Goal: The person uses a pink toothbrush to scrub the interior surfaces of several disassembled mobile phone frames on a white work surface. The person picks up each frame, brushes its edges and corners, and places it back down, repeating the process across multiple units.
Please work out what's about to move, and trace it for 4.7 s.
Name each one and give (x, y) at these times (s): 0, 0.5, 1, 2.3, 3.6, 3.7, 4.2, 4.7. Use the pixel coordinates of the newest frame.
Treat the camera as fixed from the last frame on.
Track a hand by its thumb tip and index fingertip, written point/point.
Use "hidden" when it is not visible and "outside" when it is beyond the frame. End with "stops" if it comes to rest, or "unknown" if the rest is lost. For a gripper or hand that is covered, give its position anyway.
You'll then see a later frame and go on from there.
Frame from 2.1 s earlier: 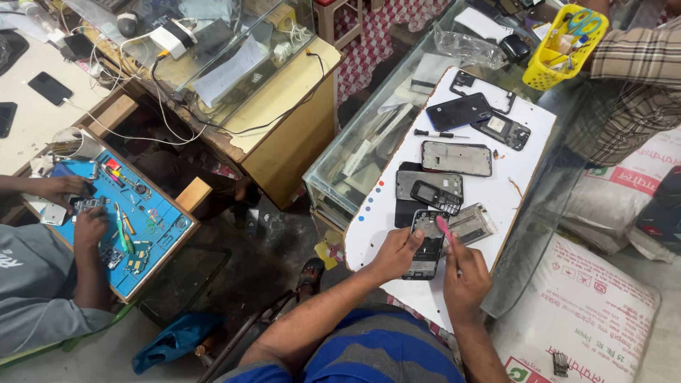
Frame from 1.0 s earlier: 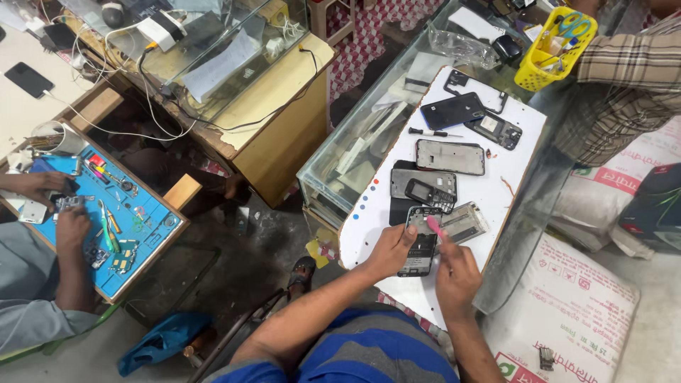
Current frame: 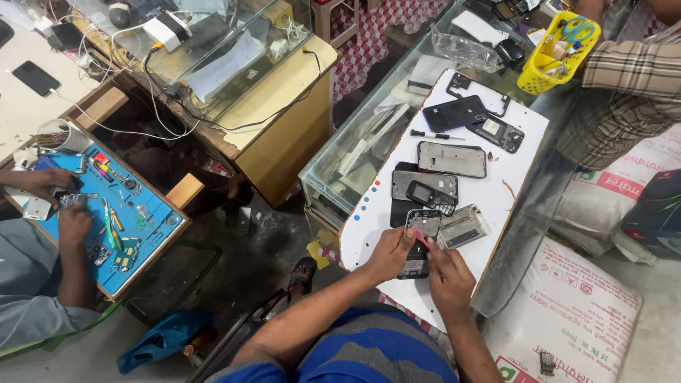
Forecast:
pink toothbrush: (428, 245) (436, 244) (444, 242) (439, 241) (444, 237) (447, 239) (449, 238) (438, 247)
left hand: (413, 230)/(411, 245) (426, 242)/(424, 245) (425, 241)/(427, 243) (423, 242)/(427, 243) (420, 242)/(427, 239) (420, 241)/(426, 240) (417, 240)/(426, 236) (423, 245)/(428, 241)
right hand: (430, 258)/(431, 239) (436, 254)/(440, 237) (443, 252)/(448, 236) (442, 253)/(443, 240) (444, 252)/(447, 235) (447, 251)/(452, 232) (448, 249)/(451, 232) (443, 256)/(439, 243)

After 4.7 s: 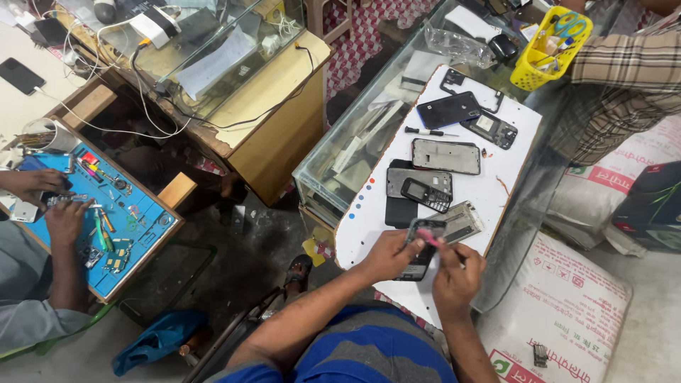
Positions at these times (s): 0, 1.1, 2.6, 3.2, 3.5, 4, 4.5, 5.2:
pink toothbrush: (437, 245) (440, 240) (449, 238) (441, 236) (442, 237) (434, 242) (458, 238) (443, 237)
left hand: (422, 243)/(427, 239) (421, 241)/(428, 234) (418, 238)/(420, 227) (424, 240)/(423, 233) (424, 239)/(424, 229) (426, 243)/(421, 239) (423, 237)/(431, 235) (418, 235)/(422, 228)
right hand: (443, 254)/(439, 241) (444, 253)/(436, 236) (449, 248)/(450, 232) (444, 248)/(440, 234) (445, 248)/(443, 233) (440, 257)/(432, 242) (459, 249)/(460, 234) (445, 247)/(440, 235)

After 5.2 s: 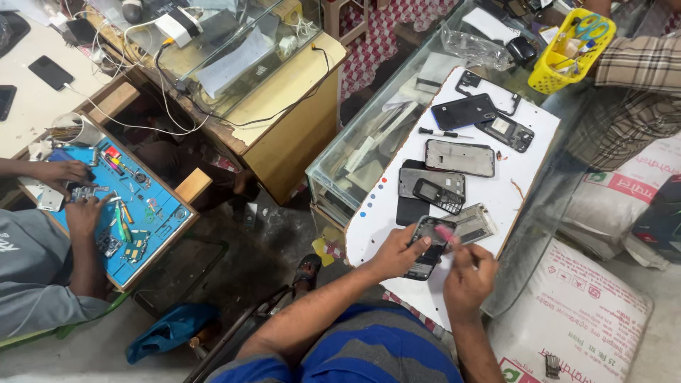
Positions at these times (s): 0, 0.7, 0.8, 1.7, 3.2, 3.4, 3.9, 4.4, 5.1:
pink toothbrush: (453, 242) (446, 245) (454, 242) (458, 241) (447, 253) (460, 245) (438, 248) (459, 244) (446, 243)
left hand: (429, 239)/(433, 232) (432, 242)/(435, 234) (433, 242)/(436, 233) (424, 241)/(430, 242) (422, 248)/(424, 245) (420, 246)/(420, 247) (423, 246)/(425, 244) (419, 240)/(419, 241) (426, 239)/(426, 237)
right hand: (455, 252)/(450, 239) (450, 257)/(444, 245) (454, 252)/(452, 239) (458, 252)/(459, 236) (446, 255)/(446, 255) (462, 254)/(464, 240) (445, 261)/(439, 244) (462, 253)/(460, 234) (453, 259)/(448, 239)

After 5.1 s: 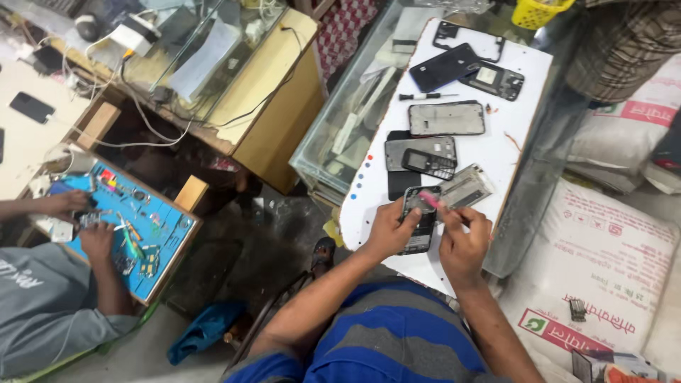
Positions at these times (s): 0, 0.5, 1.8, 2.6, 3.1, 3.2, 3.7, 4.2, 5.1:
pink toothbrush: (441, 209) (429, 209) (428, 205) (415, 215) (440, 206) (430, 212) (428, 210) stops
black smartphone frame with exposed interior: (418, 220) (417, 219) (413, 192) (392, 188) (392, 189) (392, 189) (391, 187) (396, 188) (400, 190)
left hand: (420, 209)/(421, 206) (417, 206)/(411, 196) (400, 189)/(402, 179) (372, 183)/(375, 173) (371, 185)/(373, 173) (372, 184)/(376, 175) (372, 183)/(376, 177) (375, 182)/(380, 175) (382, 180)/(386, 176)
right hand: (450, 223)/(440, 205) (442, 225)/(428, 207) (439, 218)/(431, 202) (427, 227)/(418, 215) (442, 218)/(440, 204) (435, 217)/(435, 215) (437, 223)/(432, 210) (430, 226)/(425, 215) (433, 225)/(425, 210)

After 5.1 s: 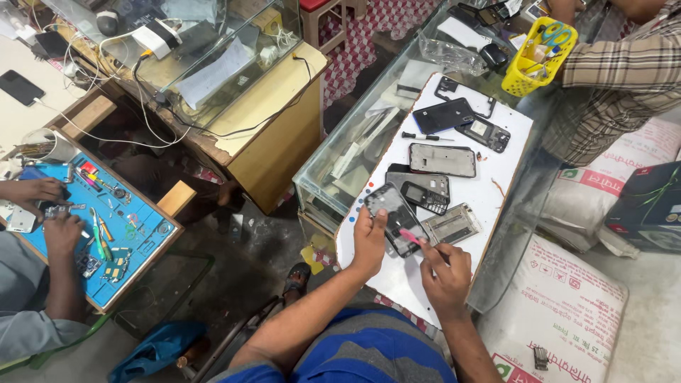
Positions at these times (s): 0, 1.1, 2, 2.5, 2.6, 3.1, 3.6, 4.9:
pink toothbrush: (419, 243) (486, 238) (493, 256) (481, 263) (483, 267) (480, 277) (486, 283) (473, 278)
black smartphone frame with exposed interior: (396, 220) (401, 227) (422, 239) (433, 243) (435, 246) (431, 247) stops
white work board: (439, 196) (439, 196) (439, 196) (439, 196) (439, 196) (439, 196) (439, 196) (440, 181)
left hand: (383, 207)/(387, 205) (393, 213)/(395, 209) (427, 234)/(419, 204) (435, 239)/(427, 218) (437, 239)/(430, 216) (433, 239)/(428, 216) (377, 221)/(372, 206) (353, 213)/(341, 199)
right hand: (426, 258)/(421, 241) (473, 251)/(491, 234) (484, 264)/(488, 248) (474, 273)/(474, 265) (475, 277)/(475, 268) (467, 281)/(464, 272) (473, 288)/(470, 275) (463, 286)/(462, 277)

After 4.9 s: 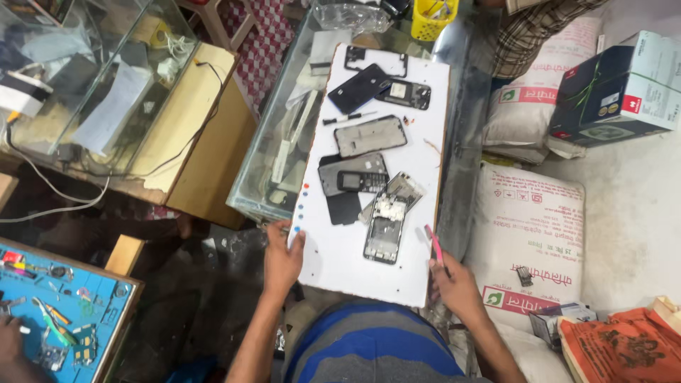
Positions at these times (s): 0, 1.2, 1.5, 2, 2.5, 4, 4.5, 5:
pink toothbrush: (438, 251) (447, 261) (447, 260) (431, 280) (404, 332) outside outside outside
white work board: (375, 172) (371, 182) (367, 182) (357, 217) (326, 246) outside outside outside
left hand: (303, 232)/(287, 223) (300, 239)/(286, 229) (295, 250)/(289, 247) (294, 248)/(297, 259) (267, 285)/(270, 288) outside outside outside
right hand: (431, 263)/(429, 253) (440, 270)/(440, 262) (436, 266)/(440, 254) (417, 279)/(424, 266) (386, 325)/(399, 306) outside outside outside

